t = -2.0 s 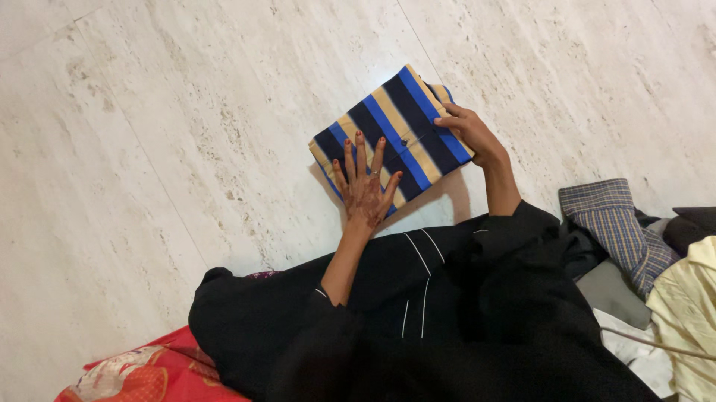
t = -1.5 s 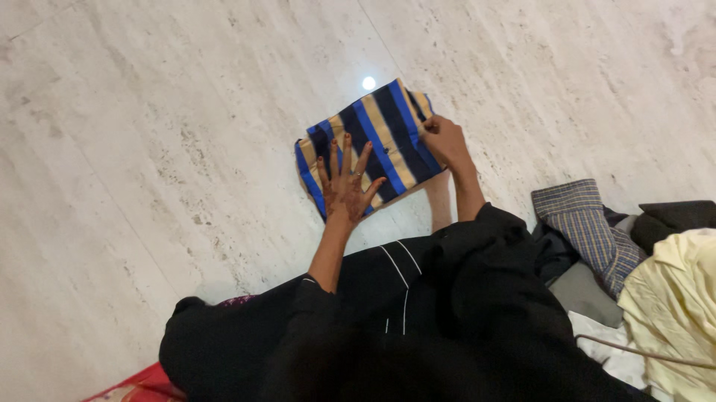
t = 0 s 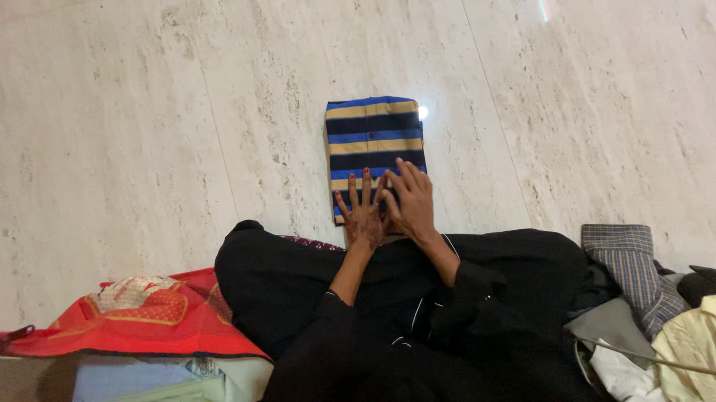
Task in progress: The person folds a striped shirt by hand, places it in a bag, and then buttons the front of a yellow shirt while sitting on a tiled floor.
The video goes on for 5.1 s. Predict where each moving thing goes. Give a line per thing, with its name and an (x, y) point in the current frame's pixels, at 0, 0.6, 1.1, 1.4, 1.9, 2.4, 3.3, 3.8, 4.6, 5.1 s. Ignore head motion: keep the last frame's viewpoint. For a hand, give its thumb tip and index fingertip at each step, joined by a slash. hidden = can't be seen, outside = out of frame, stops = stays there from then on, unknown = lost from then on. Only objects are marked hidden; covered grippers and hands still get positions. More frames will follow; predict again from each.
left hand: (393, 206)/(385, 172) (395, 206)/(385, 177) (395, 207)/(385, 177) (395, 206)/(386, 175) (395, 204)/(386, 173) (394, 208)/(386, 176) (400, 205)/(389, 172) (399, 195)/(389, 165) (364, 203)/(331, 189) (354, 207)/(336, 201)
right hand: (387, 190)/(392, 171) (373, 137)/(389, 109) (413, 103)/(417, 97) (402, 100)/(420, 88) (425, 84)/(436, 80) (358, 131)/(374, 99) (329, 134)/(336, 103) (390, 162)/(399, 133) (430, 188)/(444, 180) (425, 201)/(431, 194)

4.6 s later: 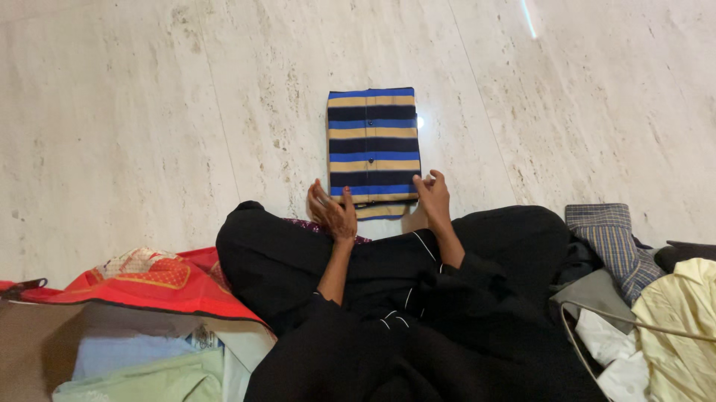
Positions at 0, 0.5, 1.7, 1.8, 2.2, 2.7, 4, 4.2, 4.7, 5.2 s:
blue, black and tan striped shirt: (374, 150) (375, 159) (374, 158) (376, 162) (384, 164) (374, 148) (370, 140) (369, 140) (373, 142) (375, 152)
left hand: (355, 189)/(324, 176) (346, 195)/(328, 190) (351, 196)/(334, 182) (350, 194)/(331, 180) (327, 145)/(329, 138) (323, 162)/(318, 159) (371, 189)/(366, 161) (372, 190)/(364, 158) (368, 144)/(355, 123) (368, 154)/(338, 104)
right hand: (417, 176)/(431, 171) (413, 190)/(420, 186) (415, 187)/(416, 178) (418, 185)/(419, 178) (457, 134)/(443, 128) (433, 158)/(433, 155) (370, 183)/(376, 155) (369, 182)/(375, 154) (381, 137)/(389, 118) (386, 125)/(395, 107)

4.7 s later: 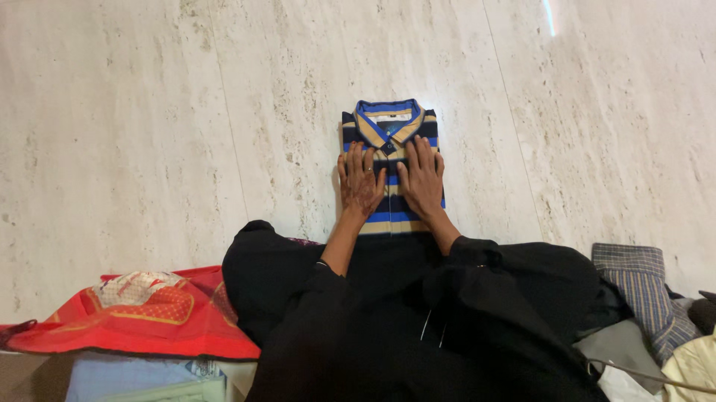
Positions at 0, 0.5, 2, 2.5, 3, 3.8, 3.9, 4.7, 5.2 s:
blue, black and tan striped shirt: (392, 171) (392, 181) (501, 379) (394, 184) (392, 178) (362, 162) (357, 158) (408, 184) (394, 188)
left hand: (385, 171)/(372, 149) (385, 181)/(354, 124) outside (400, 214)/(387, 189) (371, 221)/(381, 194) (363, 207)/(367, 178) (363, 208)/(368, 180) (391, 209)/(386, 180) (384, 212)/(378, 184)
right hand: (401, 165)/(410, 144) (407, 152)/(417, 131) (666, 355)/outside (406, 214)/(425, 188) (434, 321)/(396, 288) (633, 347)/(636, 299) (618, 305)/(633, 271) (394, 230)/(398, 195) (402, 242)/(410, 210)

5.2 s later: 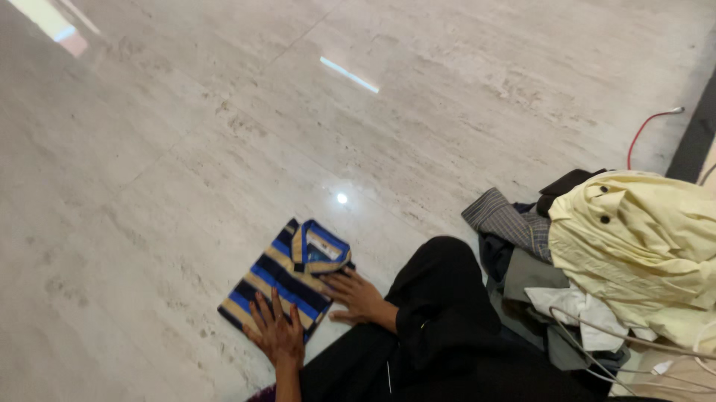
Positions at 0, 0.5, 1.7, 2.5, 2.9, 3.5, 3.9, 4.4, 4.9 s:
left hand: (294, 305)/(273, 287) (284, 302)/(265, 283) (295, 308)/(273, 290) (295, 310)/(272, 291) (296, 309)/(272, 290) (296, 310)/(272, 291) (296, 311)/(273, 292) (298, 313)/(274, 294) (303, 319)/(276, 299)
right hand: (330, 318)/(319, 287) (340, 286)/(346, 261) (354, 261)/(353, 257) (352, 266)/(358, 253) (352, 269)/(355, 250) (352, 263)/(356, 255) (353, 272)/(357, 254) (360, 265)/(354, 255) (358, 247)/(362, 243)

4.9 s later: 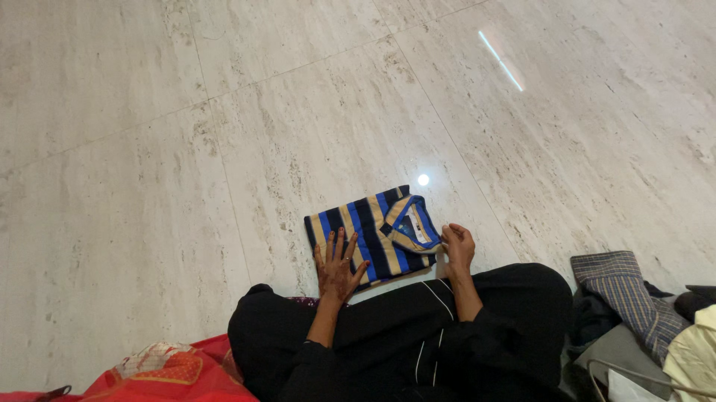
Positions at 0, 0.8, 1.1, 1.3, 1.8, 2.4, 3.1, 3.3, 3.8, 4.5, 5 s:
right hand: (446, 228)/(451, 226) (417, 208)/(416, 201) (428, 207)/(430, 198) (429, 210)/(430, 200) (423, 206)/(424, 203) (406, 202)/(415, 192) (410, 196)/(414, 187) (405, 200)/(414, 194) (409, 198)/(412, 190) (418, 195)/(423, 188) (419, 196)/(427, 187)

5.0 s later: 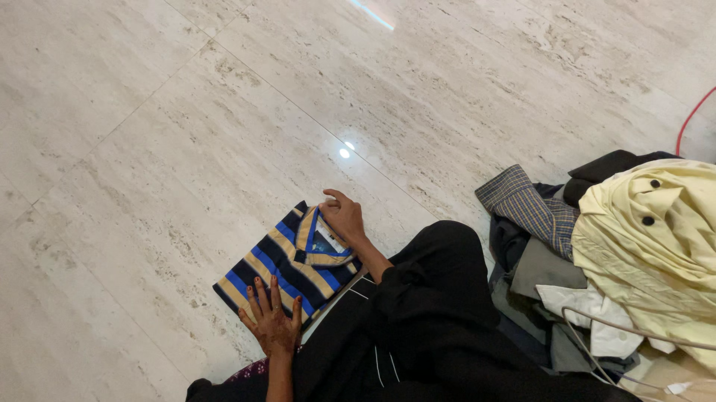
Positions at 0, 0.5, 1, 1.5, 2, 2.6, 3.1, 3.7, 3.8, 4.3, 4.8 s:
blue, black and tan striped shirt: (290, 269) (304, 274) (309, 272) (299, 267) (300, 261) (326, 248) (321, 250) (304, 254) (303, 256) (301, 255) (266, 317)
left hand: (300, 297)/(273, 276) (311, 300)/(283, 278) (317, 295)/(289, 275) (315, 294)/(290, 271) (314, 289)/(278, 268) (306, 287)/(277, 275) (324, 276)/(297, 257) (308, 263)/(286, 245) (306, 262)/(284, 246) outside/(278, 376) outside
right hand: (319, 205)/(324, 191) (335, 216)/(332, 207) (343, 204)/(337, 199) (301, 255)/(299, 226) (300, 268)/(294, 234) (376, 215)/(399, 197) (361, 215)/(380, 201) (346, 219)/(346, 225) (344, 219)/(344, 225) (339, 237)/(334, 230) (314, 332)/(299, 292)

